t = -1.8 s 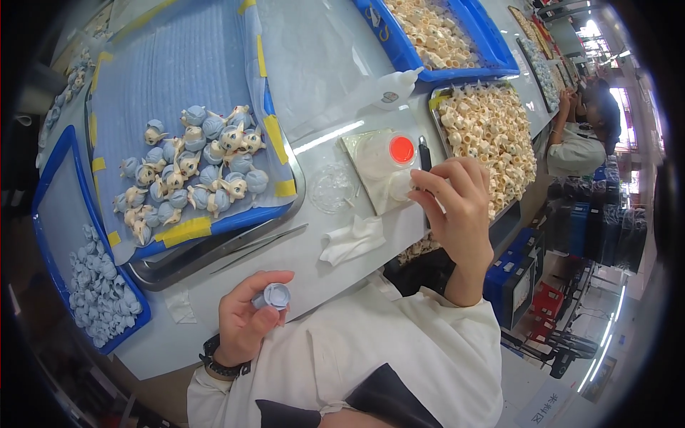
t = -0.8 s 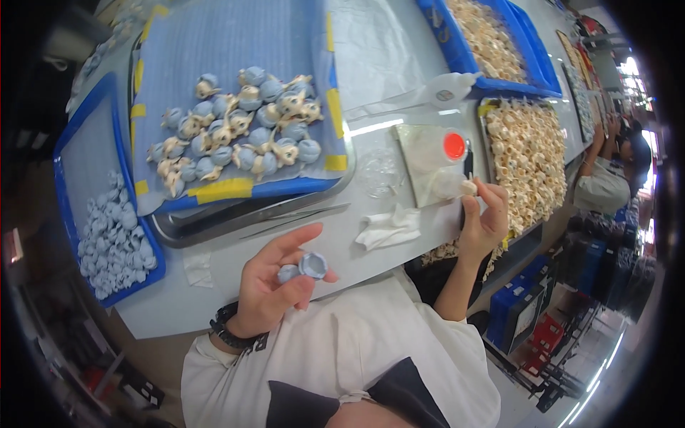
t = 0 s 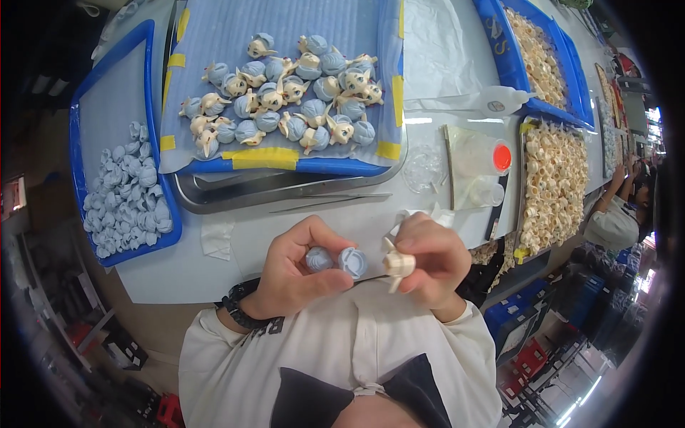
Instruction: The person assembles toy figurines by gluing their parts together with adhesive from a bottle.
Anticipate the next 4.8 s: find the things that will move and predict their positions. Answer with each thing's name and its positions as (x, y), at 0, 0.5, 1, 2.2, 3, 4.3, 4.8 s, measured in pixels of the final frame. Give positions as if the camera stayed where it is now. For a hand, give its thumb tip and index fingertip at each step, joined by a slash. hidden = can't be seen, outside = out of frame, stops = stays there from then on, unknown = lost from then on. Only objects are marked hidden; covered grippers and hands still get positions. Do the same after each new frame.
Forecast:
cream doll head with pointed ears: (398, 264) (439, 233) (374, 261) (334, 178) (353, 131) stops
light blue doll hair piece: (352, 262) (347, 264) (350, 264) hidden (355, 145) stops
light blue doll hair piece: (318, 259) (316, 257) (317, 259) (284, 231) (324, 233) hidden (318, 231)
white plastic glue bottle: (499, 102) (499, 102) (499, 102) (499, 102) (503, 103) (522, 245) (521, 243)
left hand: (346, 283)/(345, 249) (335, 280)/(330, 246) (340, 279)/(341, 252) (285, 246)/(296, 195) (306, 244)/(332, 203) unknown
right hand: (386, 292)/(400, 248) (465, 230)/(423, 229) (373, 278)/(382, 247) (354, 197)/(348, 153) (496, 121)/(512, 106) (510, 245)/(517, 229) (508, 244)/(519, 226)

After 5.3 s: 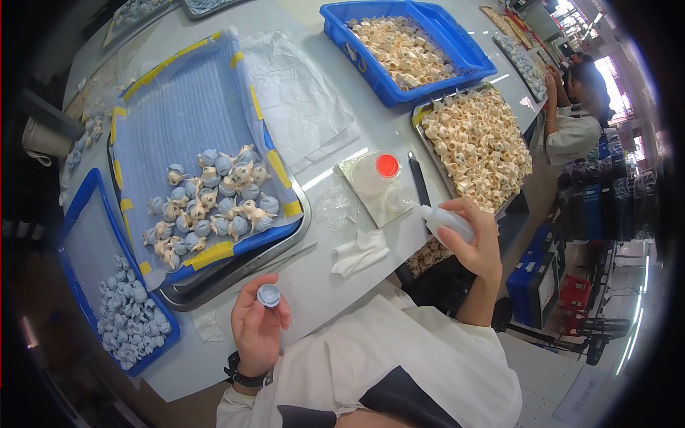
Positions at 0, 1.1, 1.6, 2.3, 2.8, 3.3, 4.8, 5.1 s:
light blue doll hair piece: (269, 295) (255, 291) (260, 295) (283, 300) (299, 302) (291, 300) stops
white plastic glue bottle: (449, 224) (388, 126) stops
cream hollow doll head: hidden hidden (456, 62) (434, 107) (404, 163) (391, 162) stops
left hand: (255, 302)/(271, 276) (238, 294)/(258, 275) (245, 299)/(261, 278) (299, 323)/(312, 314) (296, 310)/(309, 290) (286, 307)/(295, 286) (287, 308)/(293, 279) (289, 308)/(294, 280)
right hand: (443, 230)/(446, 210) (448, 64)/(449, 59) (450, 65)/(453, 54) (325, 335)/(311, 324) (412, 169)/(412, 150) (398, 168)/(397, 150) (403, 172)/(397, 157) (404, 170)/(397, 155)

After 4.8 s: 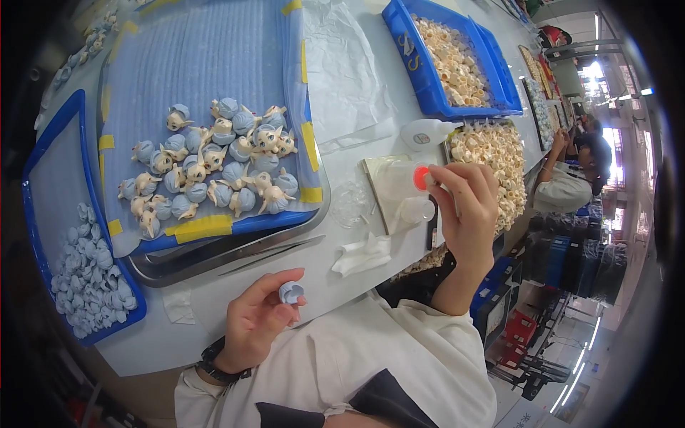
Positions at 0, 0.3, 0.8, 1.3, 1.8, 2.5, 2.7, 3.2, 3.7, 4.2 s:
light blue doll hair piece: (291, 292) (293, 295) (302, 301) (300, 300) (301, 301) (299, 302) (298, 302) (297, 304) (296, 310) (295, 310)
cream hollow doll head: (430, 179) (430, 180) (427, 178) (429, 186) (433, 182) (430, 188) (436, 181) (422, 275) (378, 296) (414, 295)
left hand: (288, 308)/(293, 272) (289, 308)/(295, 274) (298, 321)/(297, 288) stops
right hand: (436, 189)/(438, 173) (437, 187)/(439, 172) (435, 188)/(436, 175) (436, 191)/(438, 178) (438, 189)/(440, 177) (437, 189)/(444, 179) (440, 192)/(447, 180) (444, 279)/(412, 256) (376, 317)/(382, 277) (409, 314)/(427, 273)

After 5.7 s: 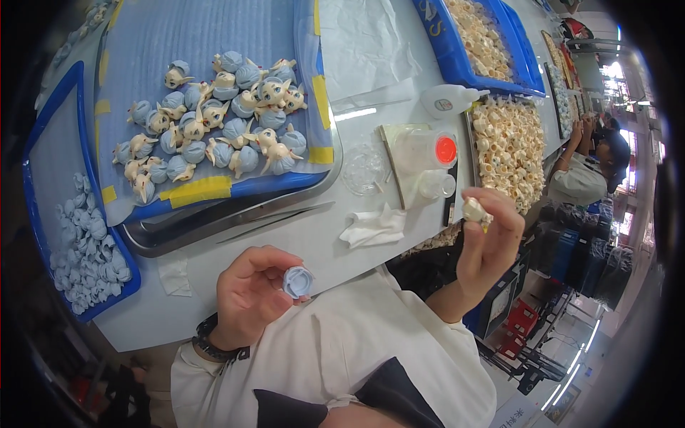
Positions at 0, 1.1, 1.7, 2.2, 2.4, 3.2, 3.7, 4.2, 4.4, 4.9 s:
light blue doll hair piece: hidden hidden (299, 283) (300, 280) (309, 277) (299, 273) (309, 269) (366, 333) (506, 169) (438, 119)
cream hollow doll head: (475, 211) (456, 190) (452, 189) (418, 245) (361, 272) (310, 276) (310, 258) (473, 192) (512, 173) (446, 117)
right hand: (468, 215)/(484, 202) (460, 200)/(467, 181) (462, 200)/(465, 182) (425, 249)/(426, 223) (358, 286)/(362, 254) (317, 298)/(310, 263) (291, 288)/(306, 244) (371, 329)/(382, 299) (499, 179)/(512, 162) (519, 161)/(536, 145)

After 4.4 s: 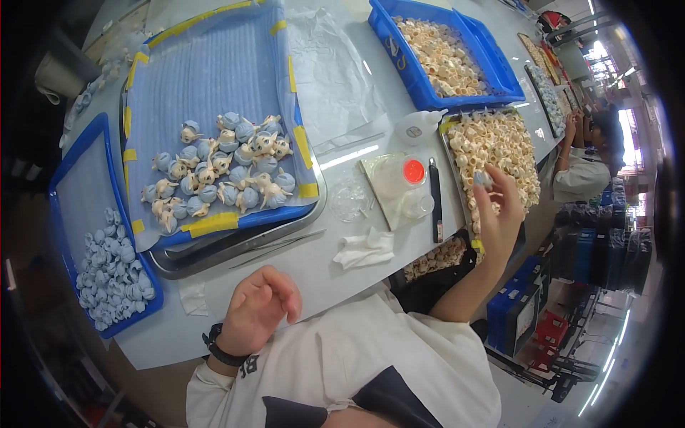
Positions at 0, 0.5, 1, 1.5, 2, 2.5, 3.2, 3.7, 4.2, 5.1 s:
light blue doll hair piece: (481, 178) (417, 145) hidden hidden hidden hidden hidden hidden hidden hidden
cream hollow doll head: (488, 180) (423, 142) hidden hidden hidden hidden hidden hidden hidden hidden
bunch of light blue doll hair pieces: hidden hidden (109, 255) (114, 222) (119, 230) (117, 226) (78, 257) (283, 312) (291, 325) (317, 322)
cream doll head with pointed ears: hidden hidden hidden hidden hidden hidden hidden (422, 283) (350, 301) (344, 312)
left hand: (252, 296)/(283, 296) (113, 260)/(96, 236) (117, 255)/(101, 238) (126, 227)/(113, 197) (128, 233)/(119, 220) (127, 229)/(118, 218) (71, 238)/(71, 226) (285, 292)/(298, 287) (299, 313)/(316, 302) (338, 335)/(338, 315)
right hand: (477, 188)/(486, 169) (499, 168)/(513, 148) (513, 175)/(517, 165) (519, 181)/(521, 171) (519, 183)/(524, 173) (528, 186)/(529, 182) (545, 219)/(541, 212) (444, 294)/(441, 274) (360, 318)/(351, 288) (344, 326)/(339, 307)

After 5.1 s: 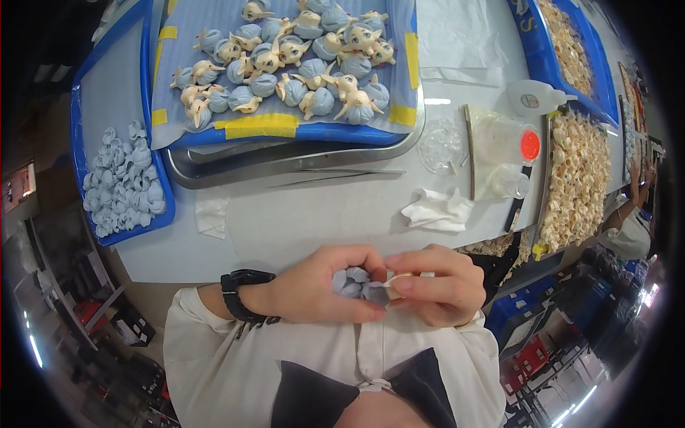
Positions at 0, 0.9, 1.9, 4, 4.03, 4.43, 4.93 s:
bunch of light blue doll hair pieces: (356, 285) (339, 286) (341, 291) (337, 275) stops
cream doll head with pointed ears: (398, 286) (377, 278) (523, 189) (381, 272) (381, 272) (378, 274) (378, 277)
left hand: (378, 308)/(384, 282) (346, 283)/(363, 272) (345, 298)/(367, 284) (350, 280)/(366, 267) (350, 281)/(366, 268) (348, 284)/(363, 274) (352, 281)/(366, 276)
right hand: (389, 301)/(398, 282) (383, 296)/(393, 268) (525, 199)/(538, 181) (380, 287)/(392, 260) (380, 286)/(392, 261) (383, 280)/(390, 267) (380, 288)/(388, 269)

